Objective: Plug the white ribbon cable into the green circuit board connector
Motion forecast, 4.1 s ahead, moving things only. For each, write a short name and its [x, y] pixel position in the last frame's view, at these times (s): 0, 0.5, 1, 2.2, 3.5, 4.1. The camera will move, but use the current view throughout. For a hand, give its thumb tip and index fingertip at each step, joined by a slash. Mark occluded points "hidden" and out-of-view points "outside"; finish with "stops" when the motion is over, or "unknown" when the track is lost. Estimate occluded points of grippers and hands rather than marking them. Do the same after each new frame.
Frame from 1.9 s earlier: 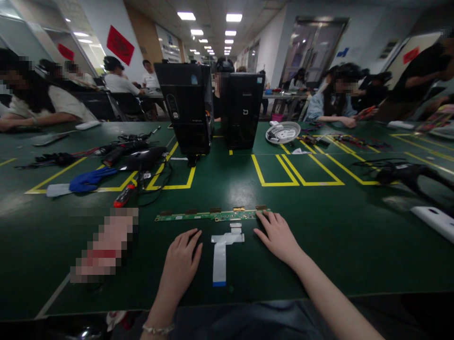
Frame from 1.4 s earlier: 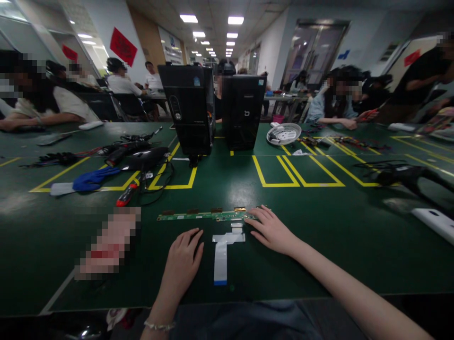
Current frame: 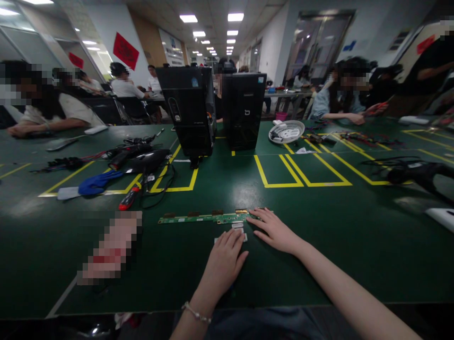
left hand: [245, 250]/[247, 236] [244, 249]/[247, 234] [244, 249]/[246, 232] [244, 255]/[245, 232] [182, 251]/[184, 239] [183, 250]/[185, 238]

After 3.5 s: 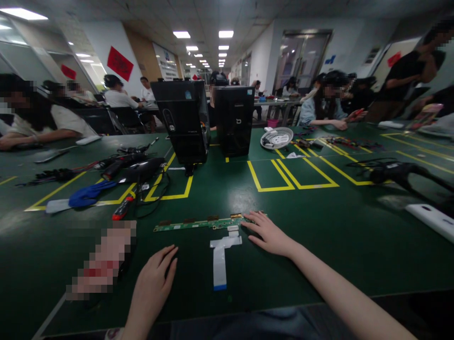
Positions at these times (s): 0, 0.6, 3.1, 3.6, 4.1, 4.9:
long green circuit board: [210, 223] [212, 223] [369, 207] stops
white ribbon cable with blue end: [220, 253] [220, 253] [354, 210] stops
right hand: [249, 237]/[240, 224] [236, 238]/[231, 223] [373, 224]/[382, 222] [369, 224]/[377, 224] [369, 224]/[379, 226] unknown

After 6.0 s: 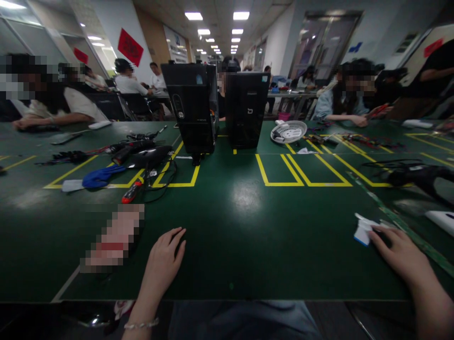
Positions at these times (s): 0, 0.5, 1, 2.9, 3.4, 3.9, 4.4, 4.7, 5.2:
long green circuit board: [390, 214] [390, 214] [390, 214] [389, 214] [350, 220] [309, 207] [274, 195] [236, 199] [218, 206]
white ribbon cable with blue end: [367, 228] [370, 240] [308, 240] [220, 251] stops
left hand: [184, 241]/[185, 230] [185, 241]/[185, 229] [184, 242]/[185, 229] [186, 239]/[187, 228] [186, 239]/[186, 228] [186, 239]/[187, 227] [186, 239]/[187, 227] [186, 239]/[186, 227] [203, 242]/[205, 228]
right hand: [370, 233]/[371, 228] [369, 236]/[365, 231] [305, 244]/[302, 230] [397, 241]/[411, 239] [393, 262]/[387, 247] unknown

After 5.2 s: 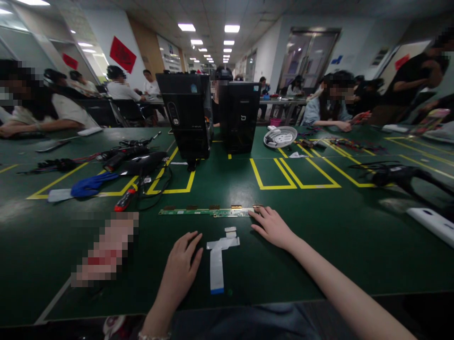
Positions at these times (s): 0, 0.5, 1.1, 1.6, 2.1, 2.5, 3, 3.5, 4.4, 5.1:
long green circuit board: [214, 212] [213, 212] [213, 216] [213, 221] stops
left hand: [200, 249]/[202, 234] [236, 251]/[240, 237] [238, 254]/[241, 238] [242, 258]/[244, 239] [242, 256]/[243, 237] [240, 253]/[243, 237] [239, 253]/[243, 237] [240, 256]/[243, 237] [239, 257]/[243, 237] [234, 247]/[243, 232]
right hand: [252, 225]/[249, 212] [252, 227]/[247, 214] [249, 236]/[242, 220] [251, 242]/[243, 226] stops

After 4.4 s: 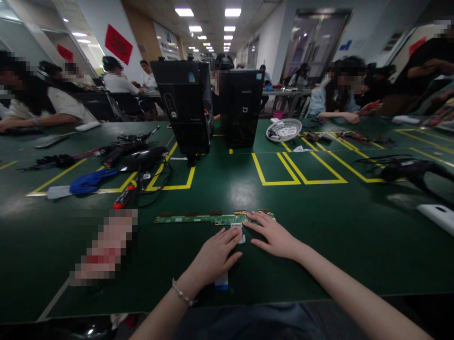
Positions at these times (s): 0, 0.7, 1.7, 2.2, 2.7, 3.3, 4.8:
long green circuit board: [214, 219] [215, 221] [216, 220] [308, 219] [349, 212] [383, 207] [390, 211]
white ribbon cable with blue end: [222, 251] [222, 252] [224, 252] [289, 229] [321, 215] [356, 201] [351, 224]
left hand: [241, 255]/[245, 234] [235, 246]/[244, 230] [193, 248]/[195, 236] stops
right hand: [252, 242]/[243, 223] [252, 241]/[243, 223] [248, 252]/[237, 233] [312, 247]/[306, 229] unknown

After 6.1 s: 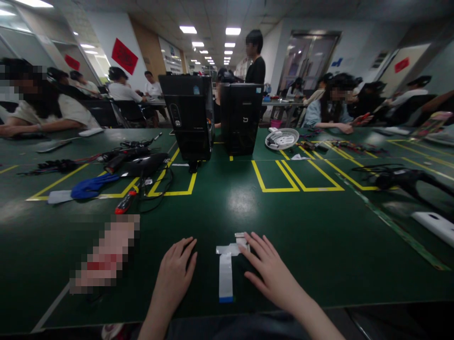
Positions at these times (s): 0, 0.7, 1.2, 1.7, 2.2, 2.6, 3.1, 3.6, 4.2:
long green circuit board: [384, 217] [384, 217] [367, 221] [340, 235] [302, 223] [276, 216] [227, 224] [220, 227] [218, 231]
right hand: [250, 267]/[240, 244] [366, 217]/[378, 215] [361, 235]/[368, 228] [367, 267]/[360, 246] unknown

